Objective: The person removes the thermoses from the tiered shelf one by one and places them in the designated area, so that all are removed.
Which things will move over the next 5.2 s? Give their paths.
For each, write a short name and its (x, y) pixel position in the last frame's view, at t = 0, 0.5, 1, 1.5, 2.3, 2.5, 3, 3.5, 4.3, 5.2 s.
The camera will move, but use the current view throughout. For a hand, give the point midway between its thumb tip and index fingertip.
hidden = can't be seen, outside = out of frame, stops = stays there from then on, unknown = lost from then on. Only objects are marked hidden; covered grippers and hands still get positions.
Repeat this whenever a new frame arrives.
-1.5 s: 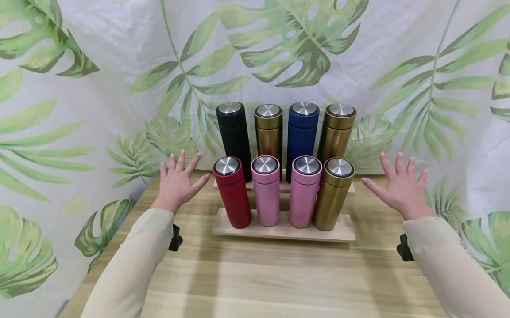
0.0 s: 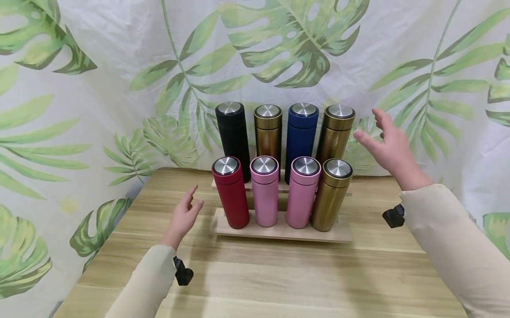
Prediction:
gold thermos: (335, 135) (335, 135) (334, 136) (334, 137) (339, 133) (342, 131) (353, 129) (373, 137) (385, 152) (384, 172)
left hand: (192, 191) (202, 205) (205, 213) (214, 217) stops
right hand: (354, 119) (346, 106) (331, 109) (328, 111) (335, 105) (337, 102) (349, 96) (373, 98) (389, 117) (385, 141)

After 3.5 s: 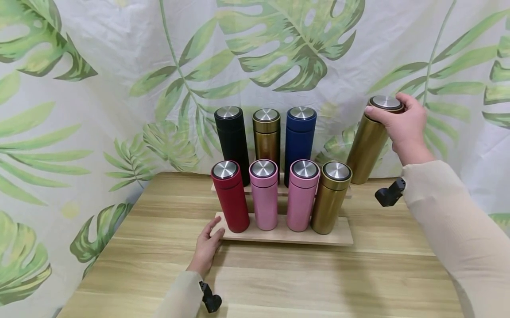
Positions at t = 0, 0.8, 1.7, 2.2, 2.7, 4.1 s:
gold thermos: (371, 140) (383, 154) (383, 175) (384, 183) (383, 185) (396, 177)
right hand: (370, 101) (386, 119) (383, 144) (383, 154) (383, 158) (369, 116)

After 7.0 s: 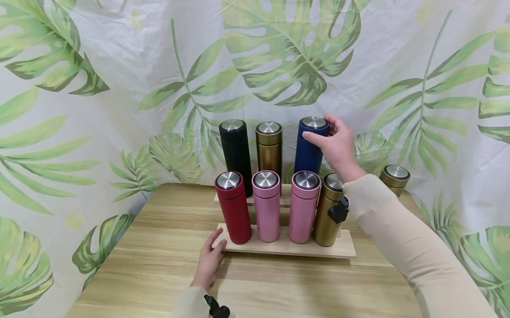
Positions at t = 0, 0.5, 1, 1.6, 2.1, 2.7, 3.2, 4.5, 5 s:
dark blue thermos: (309, 151) (320, 148) (336, 149) (357, 153) (372, 159) (387, 165) (403, 171) (427, 197) (420, 204)
right hand: (304, 125) (315, 121) (332, 119) (354, 120) (371, 122) (395, 127) (418, 135) (439, 168) (429, 175)

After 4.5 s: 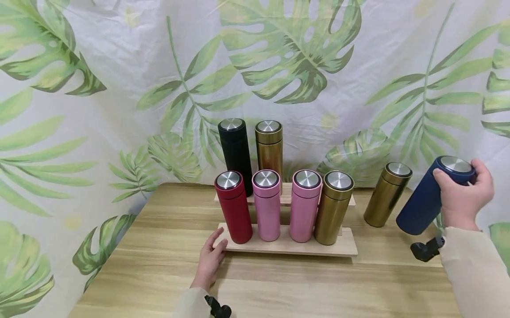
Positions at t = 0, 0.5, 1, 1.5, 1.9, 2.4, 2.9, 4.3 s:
dark blue thermos: (430, 196) (423, 203) (415, 203) (410, 201) (410, 201) (414, 201) stops
right hand: (441, 165) (431, 172) (423, 176) (417, 177) (415, 180) (432, 151) (418, 128) (306, 123)

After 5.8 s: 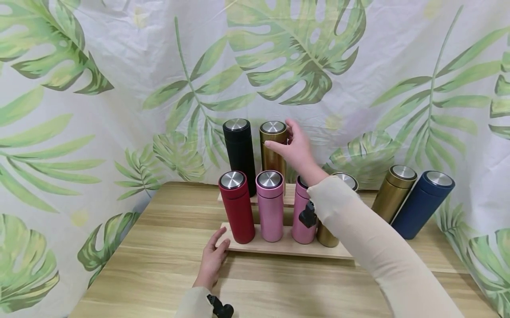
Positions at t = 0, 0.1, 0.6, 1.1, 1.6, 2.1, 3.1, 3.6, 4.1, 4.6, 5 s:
gold thermos: (273, 152) (273, 152) (274, 152) (273, 152) (278, 151) (286, 147) (313, 138) (334, 135) (352, 138) (369, 143) (382, 150)
right hand: (266, 131) (265, 132) (264, 136) (264, 136) (268, 132) (275, 122) (309, 107) (330, 104) (351, 105) (370, 111) (383, 118)

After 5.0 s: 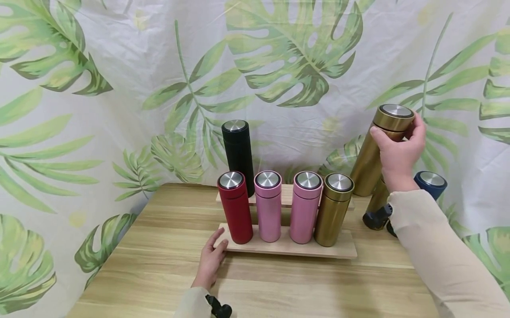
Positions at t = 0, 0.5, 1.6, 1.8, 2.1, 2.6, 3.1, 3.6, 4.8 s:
gold thermos: (378, 151) (388, 164) (398, 195) (398, 201) (397, 207) (393, 214) (391, 217) stops
right hand: (378, 120) (391, 133) (401, 167) (400, 173) (399, 181) (394, 190) (391, 195) (389, 196) (400, 166)

